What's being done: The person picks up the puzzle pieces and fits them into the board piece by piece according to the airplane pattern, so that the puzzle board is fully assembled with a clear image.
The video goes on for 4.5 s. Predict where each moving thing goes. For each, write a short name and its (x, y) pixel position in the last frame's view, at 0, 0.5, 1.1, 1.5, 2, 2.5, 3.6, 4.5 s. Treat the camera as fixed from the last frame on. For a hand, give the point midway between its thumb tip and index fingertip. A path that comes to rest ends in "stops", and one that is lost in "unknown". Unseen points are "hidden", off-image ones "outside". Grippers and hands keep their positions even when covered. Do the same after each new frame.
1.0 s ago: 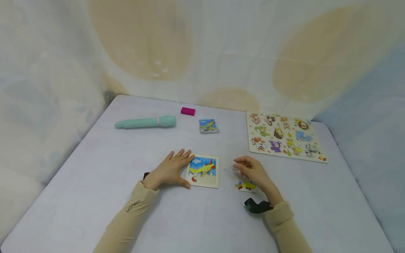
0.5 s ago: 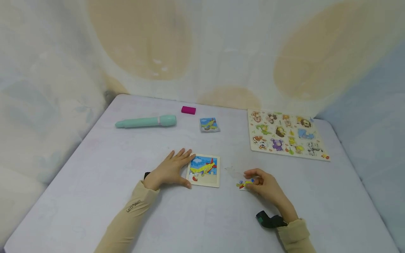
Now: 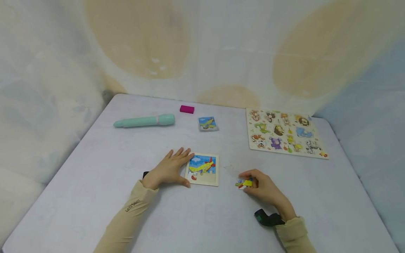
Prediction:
airplane jigsaw piece with red and yellow: (241, 184) (240, 180) (222, 166) (208, 171) (200, 175) (201, 176) stops
yellow, blue and white jigsaw piece: (249, 183) (249, 183) (249, 183) (249, 183) (249, 183) (249, 183) (249, 183) (245, 175)
right hand: (243, 183) (242, 180) (224, 165) (210, 170) (204, 175) (203, 175) (248, 169) (244, 175)

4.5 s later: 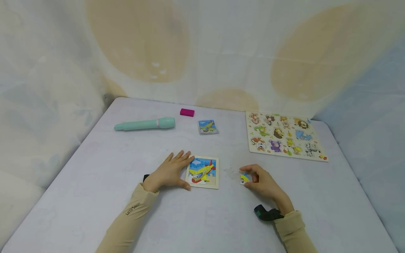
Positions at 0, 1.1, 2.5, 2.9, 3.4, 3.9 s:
yellow, blue and white jigsaw piece: (245, 178) (241, 158) (214, 175) (212, 177) stops
right hand: (244, 178) (244, 156) (218, 173) (216, 175) stops

